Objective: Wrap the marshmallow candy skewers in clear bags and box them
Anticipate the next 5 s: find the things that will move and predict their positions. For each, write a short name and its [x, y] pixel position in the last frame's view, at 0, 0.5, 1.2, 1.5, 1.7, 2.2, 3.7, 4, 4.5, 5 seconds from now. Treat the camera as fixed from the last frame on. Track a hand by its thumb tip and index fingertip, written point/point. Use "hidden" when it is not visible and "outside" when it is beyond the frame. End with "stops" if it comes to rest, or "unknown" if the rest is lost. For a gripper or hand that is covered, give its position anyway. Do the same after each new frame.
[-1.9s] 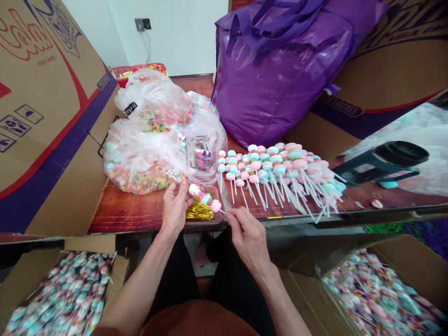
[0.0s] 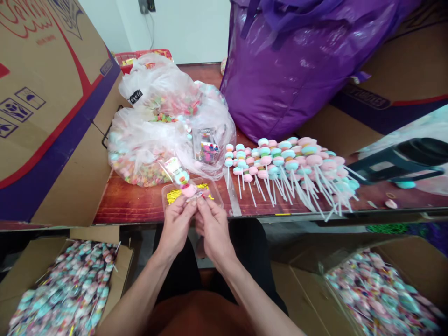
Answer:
marshmallow skewer with pink base: [183, 181] [154, 201] [164, 181] [171, 177] [171, 175] [194, 178] [193, 177] [206, 172] [221, 182] [258, 187]
clear printed candy bag: [178, 175] [153, 198] [165, 177] [172, 173] [172, 171] [196, 174] [194, 172] [208, 163] [220, 179] [258, 182]
gold twist tie: hidden hidden hidden hidden [199, 190] [187, 194] [201, 200] [200, 199] [229, 200] hidden
left hand: [198, 199]/[200, 191] [161, 215]/[165, 215] [167, 194]/[165, 195] [169, 191]/[170, 191] [171, 189]/[173, 189] [188, 194]/[185, 196] [194, 193]/[192, 196] [197, 184]/[203, 187] [236, 201]/[239, 206] [273, 216]/[267, 212]

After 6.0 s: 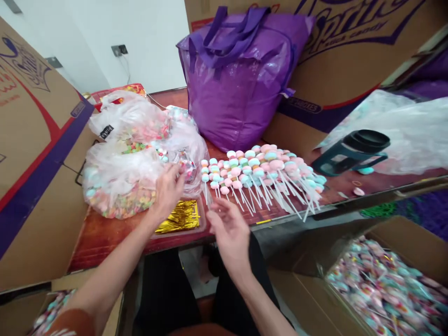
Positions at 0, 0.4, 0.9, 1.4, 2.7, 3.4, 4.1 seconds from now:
marshmallow skewer with blue base: [214, 169] [214, 169] [214, 169] [214, 169] [196, 215] [184, 217] [179, 220]
clear printed candy bag: [183, 169] [173, 191] [171, 212] [175, 203] [162, 205] [159, 204] [164, 207]
left hand: [183, 174]/[185, 176] [182, 208]/[180, 210] [169, 206]/[171, 210] [169, 196]/[170, 200] [160, 197]/[162, 199] [168, 201]/[170, 201] [164, 201]/[172, 203]
right hand: [211, 211]/[215, 202] [189, 201]/[191, 211] [191, 206]/[195, 225] [198, 197]/[200, 214] [222, 228]/[218, 230] [203, 236]/[203, 242] [191, 239]/[192, 244]

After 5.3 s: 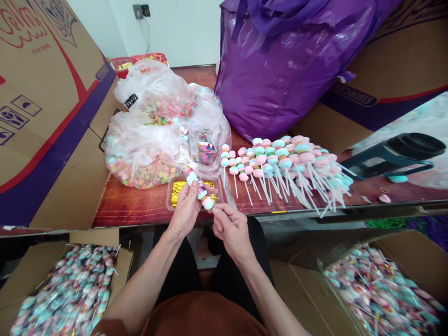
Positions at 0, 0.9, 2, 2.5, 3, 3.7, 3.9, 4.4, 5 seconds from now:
marshmallow skewer with blue base: [202, 193] [201, 194] [212, 192] [214, 189] [204, 194] [203, 188] [203, 190] stops
clear printed candy bag: [193, 179] [192, 183] [202, 179] [200, 176] [193, 180] [195, 177] [195, 174] stops
left hand: [199, 179]/[204, 186] [195, 177]/[198, 183] [209, 177]/[216, 185] [202, 176]/[208, 180] [198, 174]/[200, 181] [205, 177]/[205, 183] [204, 177]/[206, 183] [202, 176]/[207, 180] [204, 178]/[211, 184]
right hand: [212, 208]/[209, 214] [214, 210]/[211, 214] [221, 205]/[216, 195] [226, 203]/[219, 193] [217, 213]/[201, 196] [217, 208]/[206, 191] [213, 207]/[209, 187] [211, 209]/[203, 190] [209, 210]/[211, 187]

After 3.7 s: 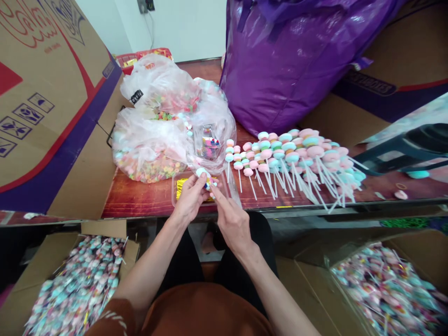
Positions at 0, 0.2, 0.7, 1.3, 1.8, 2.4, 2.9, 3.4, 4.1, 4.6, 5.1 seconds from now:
left hand: [209, 171]/[209, 177] [208, 171]/[210, 177] [206, 169]/[211, 173] [208, 171]/[215, 177] [206, 172]/[212, 178] [208, 174]/[217, 180] [207, 172]/[218, 182] [212, 174]/[219, 181] [213, 176]/[222, 184] [197, 165]/[201, 171] [217, 176]/[218, 182]
right hand: [220, 201]/[210, 184] [216, 200]/[213, 181] [215, 201]/[207, 183] [213, 203]/[214, 180] [212, 205]/[205, 186] [218, 199]/[214, 184] [220, 202]/[209, 187] [217, 200]/[207, 185] [220, 196]/[213, 191] [217, 204]/[212, 204] [217, 195]/[213, 202]

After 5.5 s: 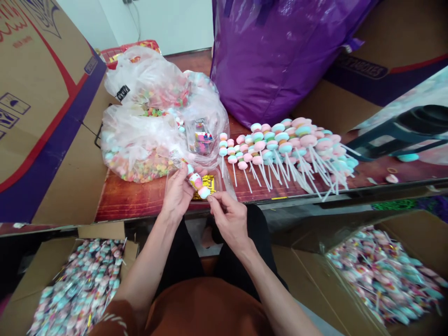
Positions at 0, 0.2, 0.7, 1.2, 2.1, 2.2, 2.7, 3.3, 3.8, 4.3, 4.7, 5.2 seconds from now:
marshmallow skewer with blue base: [197, 182] [198, 185] [199, 182] [195, 177] [189, 168] [187, 168] [161, 179] [160, 180] [161, 175] [162, 174] [165, 167] [173, 161]
clear printed candy bag: [189, 169] [186, 169] [191, 170] [189, 169] [188, 165] [185, 166] [157, 175] [160, 176] [160, 172] [163, 170] [165, 163] [173, 158]
left hand: [188, 160]/[192, 166] [183, 159]/[188, 163] [200, 167]/[202, 173] [196, 168]/[200, 173] [204, 182]/[210, 182] [202, 181]/[207, 180] [180, 196]/[186, 188] [164, 193]/[163, 196] [164, 190]/[165, 193] [166, 188]/[163, 190] [167, 183]/[161, 184] [175, 176]/[169, 178]
right hand: [211, 198]/[209, 205] [211, 199]/[211, 208] [210, 196]/[207, 202] [210, 201]/[209, 214] [202, 192]/[204, 207] [201, 195]/[202, 209] [184, 196]/[186, 215] [195, 189]/[192, 189] [187, 179]/[184, 179] [190, 179]/[187, 178] [195, 176]/[192, 179] [200, 177]/[197, 183]

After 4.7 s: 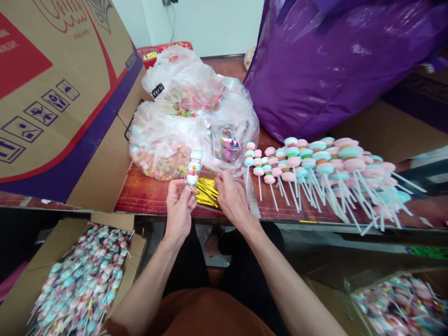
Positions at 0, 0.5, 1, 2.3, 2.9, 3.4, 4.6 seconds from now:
marshmallow skewer with blue base: [194, 169] [202, 164] [204, 165] [242, 177] [234, 171] [230, 215] hidden
clear printed candy bag: [195, 165] [203, 161] [206, 162] [245, 172] [237, 166] [229, 220] hidden
gold twist tie: hidden [214, 180] [218, 181] [225, 197] [230, 199] [233, 183] hidden
left hand: [195, 186]/[186, 185] [203, 180]/[195, 181] [203, 180]/[196, 181] [231, 190]/[226, 194] [232, 192]/[222, 192] [210, 173]/[229, 194] [223, 136]/[221, 130]
right hand: [219, 182]/[215, 185] [225, 184]/[221, 190] [234, 184]/[226, 184] [231, 194]/[229, 197] [237, 198]/[225, 195] [245, 188]/[235, 196] [392, 234]/[390, 229]

